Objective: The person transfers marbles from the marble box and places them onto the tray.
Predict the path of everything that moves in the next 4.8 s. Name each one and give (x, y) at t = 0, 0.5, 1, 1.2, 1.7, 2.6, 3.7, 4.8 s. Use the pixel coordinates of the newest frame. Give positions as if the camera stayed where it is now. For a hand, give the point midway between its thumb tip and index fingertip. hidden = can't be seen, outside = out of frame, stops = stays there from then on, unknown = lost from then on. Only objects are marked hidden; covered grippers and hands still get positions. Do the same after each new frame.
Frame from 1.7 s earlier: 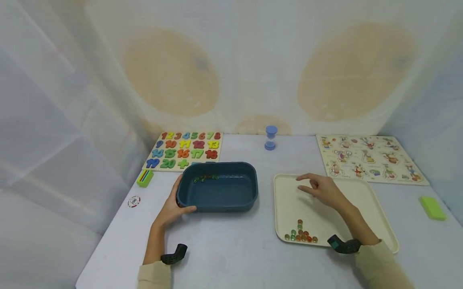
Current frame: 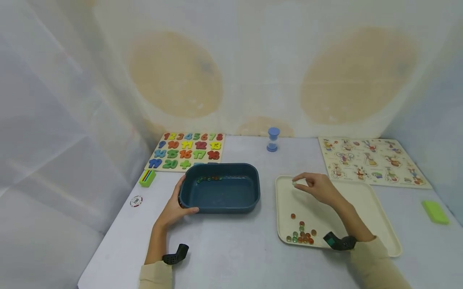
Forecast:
green glass marble: (293, 183) (306, 221) stops
green glass marble: hidden hidden hidden hidden (222, 178) (225, 180) (295, 222) (295, 222)
right hand: (294, 184) (312, 190) (242, 167) (225, 170) (221, 178) (227, 181) (310, 185) (218, 181)

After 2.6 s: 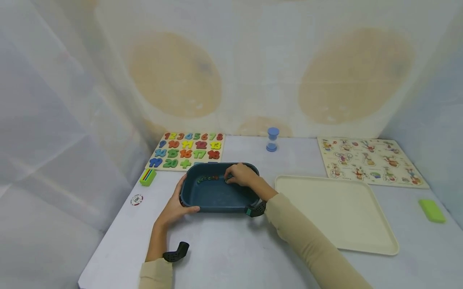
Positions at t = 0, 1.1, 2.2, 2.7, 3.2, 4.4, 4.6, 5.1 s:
green glass marble: (225, 179) (294, 220) stops
red glass marble: (217, 177) (217, 177) (218, 178) (232, 173) (315, 191) (311, 205) stops
right hand: (226, 181) (309, 184) (218, 180) (233, 174) (316, 189) (218, 172) (213, 177) (217, 177)

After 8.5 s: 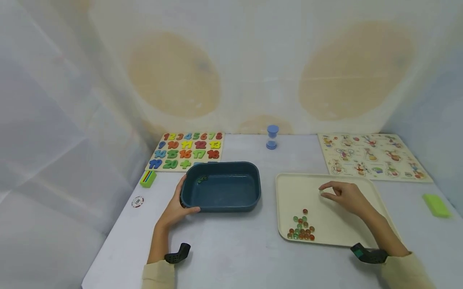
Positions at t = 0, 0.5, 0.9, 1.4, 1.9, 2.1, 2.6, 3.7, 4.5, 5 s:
green glass marble: (320, 191) (321, 200) stops
dark green glass marble: (205, 177) (205, 177) (205, 177) (205, 177) (205, 177) (207, 180) (239, 171) (313, 213) stops
green glass marble: hidden hidden hidden hidden hidden hidden hidden (215, 178) (224, 177) (279, 172)
right hand: (320, 191) (320, 190) (262, 171) (212, 174) (206, 180) (208, 182) (242, 171) (249, 170) (225, 178) (280, 173)

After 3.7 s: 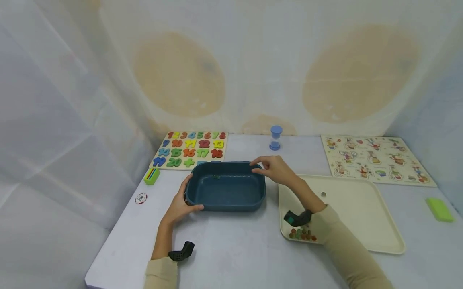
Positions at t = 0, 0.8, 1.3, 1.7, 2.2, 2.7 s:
green glass marble: (218, 177) (227, 176) (283, 172) (316, 191) (312, 193) (308, 194)
right hand: (253, 169) (228, 177) (283, 173) (316, 191) (255, 166) (218, 175)

